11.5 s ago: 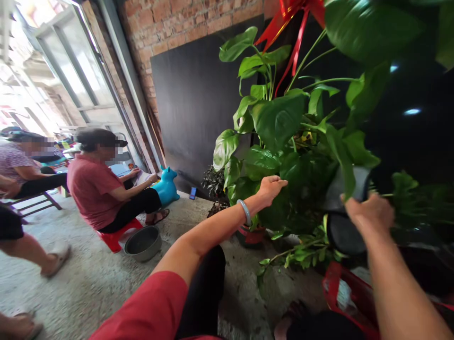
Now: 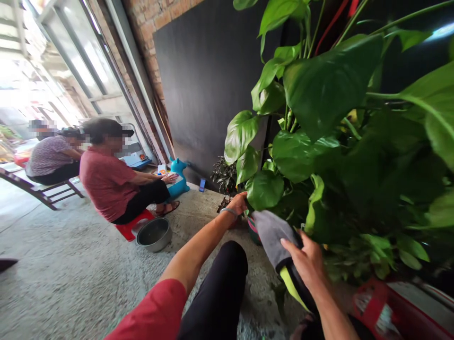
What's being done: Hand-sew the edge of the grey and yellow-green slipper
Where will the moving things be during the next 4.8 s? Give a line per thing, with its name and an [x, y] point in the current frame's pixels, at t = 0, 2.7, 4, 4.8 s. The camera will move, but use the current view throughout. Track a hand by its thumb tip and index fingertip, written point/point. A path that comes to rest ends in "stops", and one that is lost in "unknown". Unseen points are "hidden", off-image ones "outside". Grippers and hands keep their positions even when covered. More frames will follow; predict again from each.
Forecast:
grey and yellow-green slipper: [285, 257] [338, 309] [439, 209] [349, 321]
left hand: [253, 193]/[256, 191] [310, 236]/[304, 241] [302, 241]/[291, 244] [283, 233]/[272, 239]
right hand: [285, 231]/[286, 223] [338, 288]/[346, 276] [437, 197]/[445, 198] [340, 281]/[349, 275]

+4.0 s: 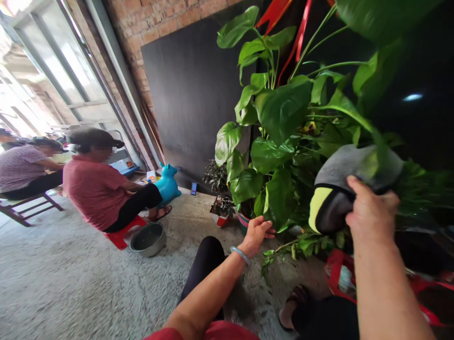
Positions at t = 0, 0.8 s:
grey and yellow-green slipper: [349, 186] [310, 270]
left hand: [277, 220]/[271, 225] [265, 217]/[257, 223]
right hand: [345, 179]/[354, 180] [303, 244]/[311, 241]

